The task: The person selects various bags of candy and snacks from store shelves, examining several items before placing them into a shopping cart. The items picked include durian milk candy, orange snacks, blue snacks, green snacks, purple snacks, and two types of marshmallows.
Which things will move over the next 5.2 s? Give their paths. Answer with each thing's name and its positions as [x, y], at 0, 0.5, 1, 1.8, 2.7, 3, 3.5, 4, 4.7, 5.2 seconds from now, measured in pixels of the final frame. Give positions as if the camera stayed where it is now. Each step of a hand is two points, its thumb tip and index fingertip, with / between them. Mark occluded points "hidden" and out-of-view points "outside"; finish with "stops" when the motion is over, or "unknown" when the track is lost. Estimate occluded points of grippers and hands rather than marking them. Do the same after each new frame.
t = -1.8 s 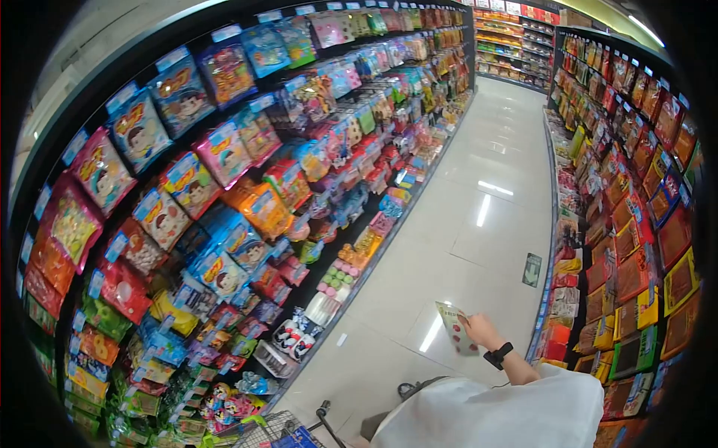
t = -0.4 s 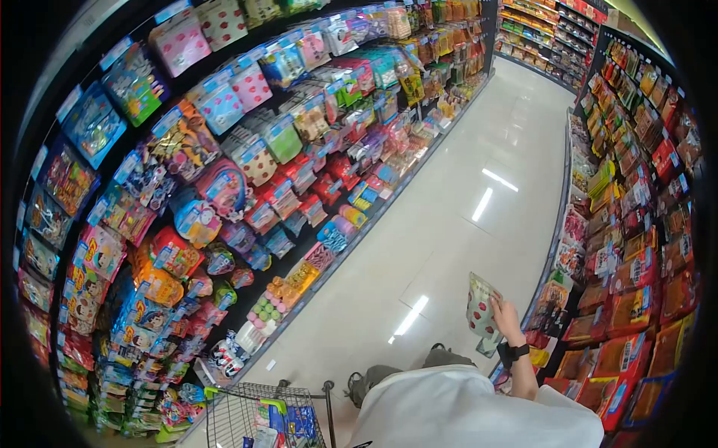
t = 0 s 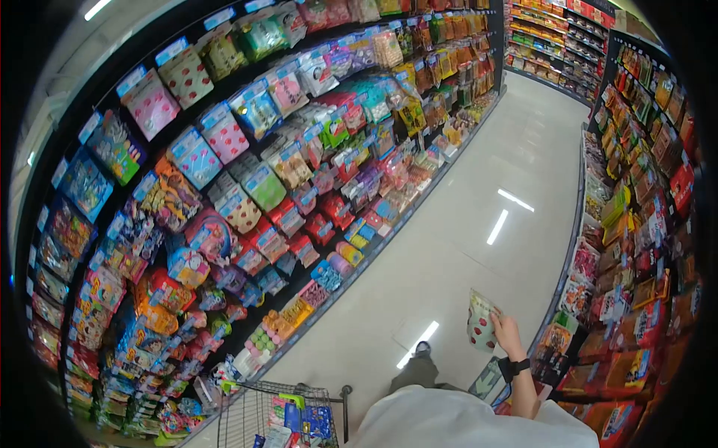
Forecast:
pale green lollipop bag: [482, 320] [487, 235] [481, 177] [395, 243] [288, 130] [216, 95] [184, 88] [183, 73] [183, 79] hidden
wire shopping cart: [278, 421] [311, 386] [341, 417] [303, 436] outside stops
left hand: [298, 355]/[299, 362] [332, 303]/[330, 315] [371, 379]/[371, 392] [324, 412]/[329, 418] [264, 337]/[240, 335] [226, 110]/[202, 106] [192, 92]/[181, 93] [191, 77]/[181, 78] [190, 83]/[184, 83] [207, 89]/[182, 101]
right hand: [493, 315]/[494, 324] [501, 220]/[498, 228] [494, 159]/[486, 164] [403, 216]/[397, 219] [283, 93]/[279, 103] [215, 62]/[214, 77] [183, 43]/[174, 41] [182, 35]/[176, 40] [195, 59]/[195, 59] [204, 88]/[195, 83]

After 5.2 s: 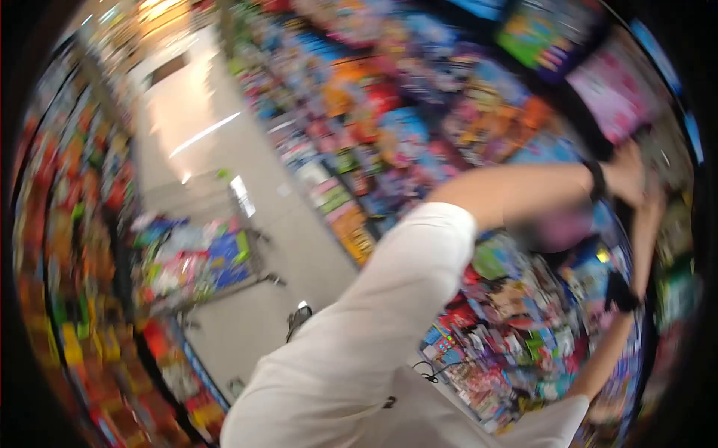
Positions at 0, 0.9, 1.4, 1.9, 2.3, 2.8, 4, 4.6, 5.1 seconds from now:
pink peach marshmallow bag: hidden [105, 273] [162, 272] [171, 268] [139, 230] [125, 246] [113, 255] [117, 204] [109, 210]
pink peach marshmallow bag: hidden hidden hidden hidden [165, 232] [165, 232] [171, 231] [105, 208] [99, 216]
left hand: [640, 198]/[627, 148] [151, 331]/[152, 325] [130, 275]/[134, 284] [154, 270]/[158, 277] [146, 258]/[141, 241] [121, 254]/[119, 253] [109, 259]/[109, 254] [104, 224]/[117, 225] [110, 239]/[116, 230]
right hand: [644, 195]/[649, 176] [120, 272]/[121, 259] [162, 274]/[167, 272] [185, 259]/[186, 260] [126, 230]/[131, 230] [196, 264]/[197, 261] [176, 254]/[180, 250] [110, 223]/[111, 224] [121, 217]/[135, 206]

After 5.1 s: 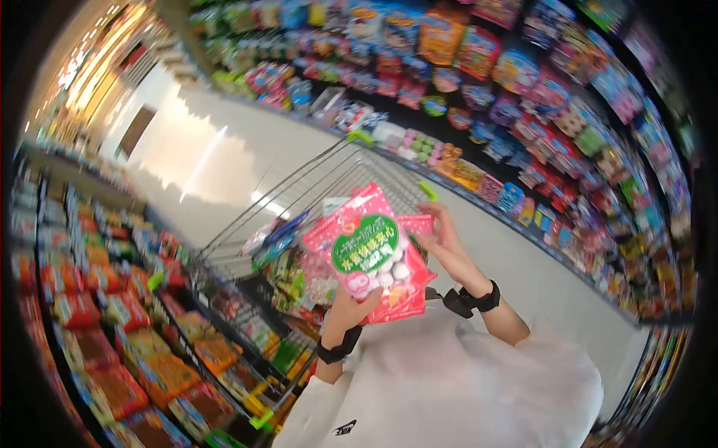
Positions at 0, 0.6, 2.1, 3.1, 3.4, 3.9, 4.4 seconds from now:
pink peach marshmallow bag: [368, 249] [496, 282] [592, 288] [645, 287] [673, 276] [690, 253] hidden
pink peach marshmallow bag: [395, 263] [526, 275] [608, 296] [658, 288] [680, 281] [691, 256] hidden
left hand: [378, 290]/[370, 274] [474, 269]/[473, 248] [602, 260]/[602, 261] [651, 267]/[649, 268] [677, 257]/[676, 256] unknown
right hand: [417, 237]/[426, 209] [509, 285]/[527, 260] [606, 288]/[605, 281] [653, 290]/[651, 289] [680, 278]/[679, 277] unknown

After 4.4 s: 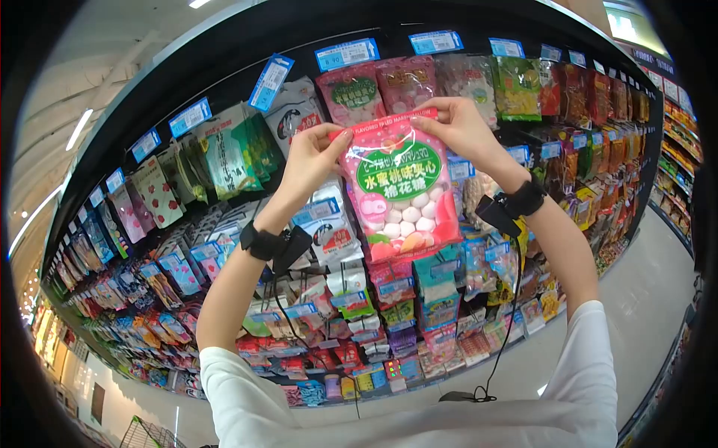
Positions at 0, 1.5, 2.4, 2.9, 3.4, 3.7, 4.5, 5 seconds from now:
pink peach marshmallow bag: [401, 187] [359, 115] [361, 111] [363, 109] [363, 112] [361, 111] [344, 112] hidden
pink peach marshmallow bag: [404, 192] [361, 117] [364, 113] [366, 111] [365, 115] [363, 112] hidden hidden
blue price tag holder: [347, 54] [344, 38] [345, 42] [346, 59] [346, 59] [346, 59] [346, 59] hidden
left hand: [353, 134]/[353, 137] [331, 79]/[334, 84] [332, 73]/[330, 83] [333, 70]/[329, 78] [336, 76]/[332, 82] [353, 90]/[324, 82] [350, 170]/[321, 133] outside
right hand: [414, 123]/[411, 118] [381, 34]/[378, 32] [371, 60]/[364, 49] [364, 57]/[357, 52] [365, 67]/[360, 57] [357, 97]/[366, 60] [412, 123]/[416, 82] outside/[277, 443]

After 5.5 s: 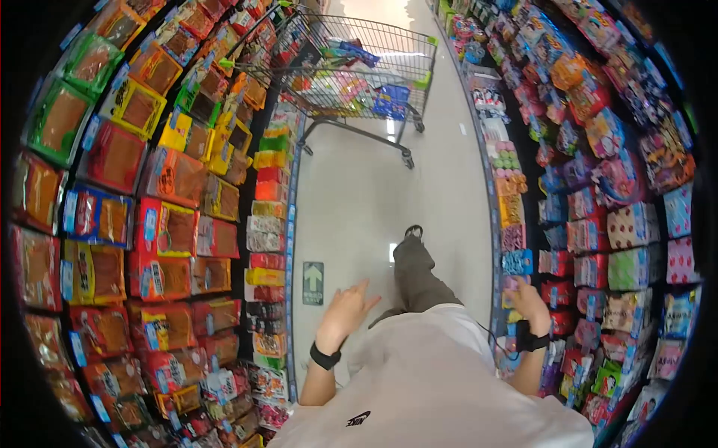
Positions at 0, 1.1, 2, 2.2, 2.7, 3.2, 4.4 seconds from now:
wire shopping cart: [348, 76] [350, 82] [395, 119] [401, 130] [417, 154] [417, 165] [402, 140]
clear bag of white marshmallows: hidden [331, 62] [364, 104] [366, 131] [377, 162] [373, 176] [353, 184]
clear bag of white marshmallows: hidden [438, 204] [438, 204] [438, 204] [438, 204] [438, 204] [442, 183]
pink candy bag with yellow lettering: hidden [348, 62] [348, 62] [417, 145] [400, 188] stops
left hand: [376, 296]/[363, 278] [320, 57]/[320, 53] [347, 112]/[347, 107] [351, 141]/[354, 134] [360, 176]/[363, 172] [354, 184]/[353, 183] [310, 193]/[308, 195]
right hand: [507, 294]/[515, 281] [405, 86]/[410, 85] [440, 108]/[444, 116] [435, 149]/[439, 152] [436, 182]/[438, 190] [432, 199]/[437, 206] [440, 199]/[443, 207]

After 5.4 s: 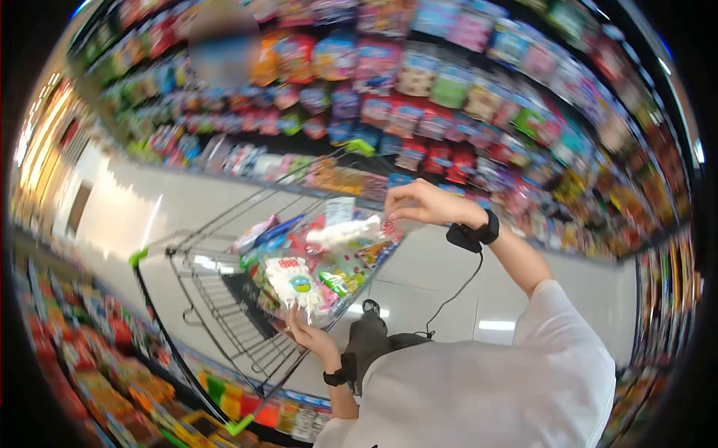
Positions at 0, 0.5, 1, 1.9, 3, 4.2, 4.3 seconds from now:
clear bag of white marshmallows: [295, 286] [475, 236] [591, 190] [641, 209] [656, 163] [648, 128] [647, 123]
clear bag of white marshmallows: [350, 233] [548, 236] [592, 218] [641, 219] [656, 161] [649, 126] [647, 122]
left hand: [296, 323]/[294, 311] [501, 258]/[498, 232] [575, 211]/[577, 197] [628, 217]/[627, 208] [660, 149]/[658, 148] [654, 113]/[650, 112] [652, 108]/[649, 107]
right hand: [393, 218]/[392, 214] [555, 181]/[550, 180] [616, 196]/[640, 192] [654, 220]/[652, 219] [662, 151]/[661, 145] [660, 116]/[657, 114] [661, 113]/[656, 108]

